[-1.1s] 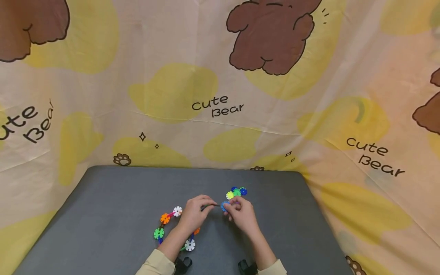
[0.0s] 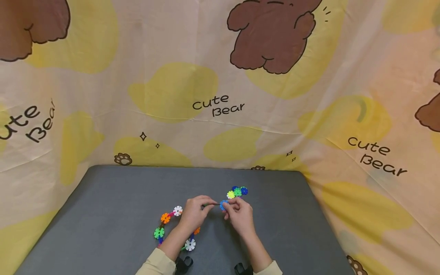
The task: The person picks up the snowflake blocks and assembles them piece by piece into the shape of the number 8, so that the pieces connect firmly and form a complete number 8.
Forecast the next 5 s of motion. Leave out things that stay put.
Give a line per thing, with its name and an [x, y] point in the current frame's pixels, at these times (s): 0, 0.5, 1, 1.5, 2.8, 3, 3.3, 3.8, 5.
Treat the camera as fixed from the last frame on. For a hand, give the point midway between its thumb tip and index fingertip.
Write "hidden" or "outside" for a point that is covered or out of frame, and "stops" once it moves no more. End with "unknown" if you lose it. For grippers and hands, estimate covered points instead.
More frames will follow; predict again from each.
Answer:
multicolored snowflake block assembly: [177, 224] [178, 223] [178, 223] [177, 225] [177, 220] [179, 221] [196, 230] stops
light blue snowflake block: [223, 205] [223, 206] [223, 205] [222, 206] [223, 205] [224, 206] [225, 205] hidden [225, 195]
left hand: [213, 206] [213, 206] [214, 206] [214, 205] [213, 205] [215, 206] [215, 205] [210, 204] [206, 194]

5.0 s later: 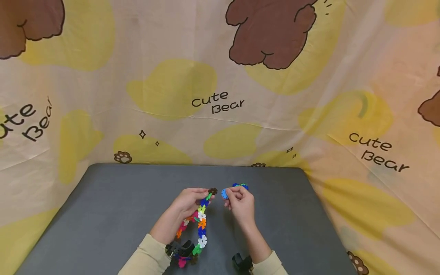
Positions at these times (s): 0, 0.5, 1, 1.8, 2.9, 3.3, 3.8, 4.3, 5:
multicolored snowflake block assembly: [196, 225] [200, 221] [195, 199] [192, 206] [199, 221] [200, 216] [200, 214] [193, 209] [211, 215]
light blue snowflake block: [225, 193] [223, 185] [229, 184] [228, 187] [230, 186] [231, 186] [230, 188] [229, 190] [228, 183]
left hand: [206, 192] [207, 186] [210, 185] [213, 187] [211, 184] [214, 182] [212, 182] [214, 185] [212, 180]
right hand: [224, 191] [222, 182] [229, 183] [229, 188] unknown

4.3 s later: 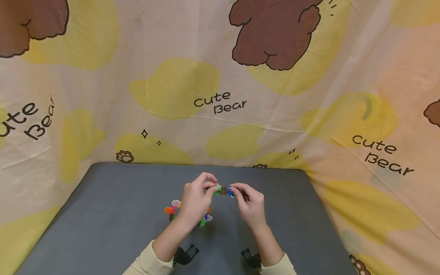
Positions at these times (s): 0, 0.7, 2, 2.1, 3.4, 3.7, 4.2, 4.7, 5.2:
multicolored snowflake block assembly: [194, 210] [212, 216] [208, 209] [208, 209] [194, 221] [197, 222] [202, 227] [205, 227] [204, 220]
light blue snowflake block: [230, 191] [229, 184] [195, 173] [195, 175] [212, 182] [214, 184] [214, 184] [215, 184] [202, 177]
purple snowflake block: [240, 198] [240, 198] [237, 194] [233, 189] [219, 184] [218, 185] [220, 184] [222, 185] [208, 176]
left hand: [215, 186] [213, 180] [192, 179] [194, 178] [208, 181] [209, 183] [208, 182] [210, 183] [196, 177]
right hand: [229, 189] [238, 178] [234, 197] [230, 192] [215, 186] [215, 187] [219, 187] [221, 185] [241, 189]

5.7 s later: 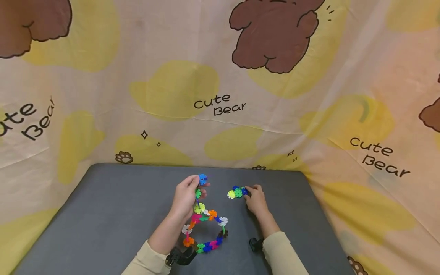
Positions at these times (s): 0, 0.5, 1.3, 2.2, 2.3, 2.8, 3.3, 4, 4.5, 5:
multicolored snowflake block assembly: [204, 222] [204, 220] [206, 221] [213, 221] [213, 220] [226, 222] [227, 230] [229, 231] [218, 234] [218, 235]
light blue snowflake block: [203, 180] [207, 181] [205, 181] [207, 181] [203, 179] [198, 201] [196, 216] [198, 216] [196, 210] [197, 209]
purple snowflake block: [209, 179] [213, 180] [214, 179] [216, 179] [211, 176] [201, 194] [198, 209] [200, 209] hidden hidden
dark blue snowflake block: [245, 191] [242, 191] [224, 180] [224, 176] [218, 173] [205, 186] [200, 201] [202, 202] [201, 198] [203, 196]
green snowflake block: hidden [244, 191] [244, 191] [244, 191] [244, 191] [244, 191] [244, 191] [245, 190] [217, 191] [211, 195]
left hand: [199, 178] [202, 178] [210, 181] [213, 179] [209, 178] [202, 190] [198, 203] [199, 204] [196, 198] [198, 197]
right hand: [243, 191] [243, 193] [224, 180] [223, 182] [217, 197] [232, 214] [238, 188] [242, 192] [214, 193] [209, 197]

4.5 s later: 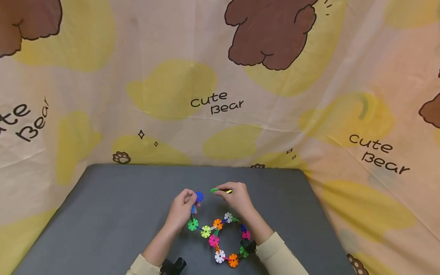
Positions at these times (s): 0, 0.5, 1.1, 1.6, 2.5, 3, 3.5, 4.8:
light blue snowflake block: [194, 209] [195, 209] [197, 209] [193, 211] [189, 213] [191, 212] [191, 212] [187, 219]
dark blue snowflake block: [199, 197] [201, 196] [203, 196] [198, 198] [193, 200] [193, 196] [193, 197] [193, 207]
green snowflake block: [214, 190] [208, 195] [209, 195] [204, 196] [199, 196] [202, 196] [202, 196] hidden
green snowflake block: [232, 197] [232, 197] [232, 197] [232, 197] [234, 195] [218, 190] [209, 194] [205, 199]
right hand: [212, 192] [207, 196] [208, 195] [234, 182] [232, 194] [215, 190] [207, 192] [229, 190]

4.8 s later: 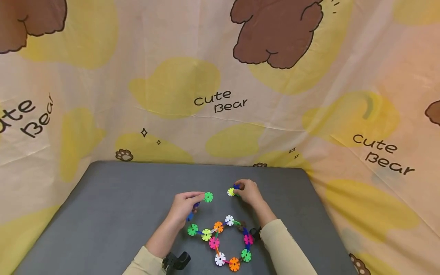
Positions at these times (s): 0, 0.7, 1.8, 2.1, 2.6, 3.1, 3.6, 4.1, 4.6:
green snowflake block: [208, 197] [204, 198] [204, 195] [204, 196] [203, 195] [203, 195] [204, 195] [203, 194] [200, 194]
teal green snowflake block: hidden [237, 188] [212, 197] stops
dark blue snowflake block: [236, 186] [236, 186] [236, 186] [236, 186] [236, 186] [236, 186] [240, 190] [232, 191] [216, 196]
right hand: [232, 188] [234, 191] [209, 199] [208, 197] [222, 187] [234, 184] [239, 191] [230, 191] [214, 194]

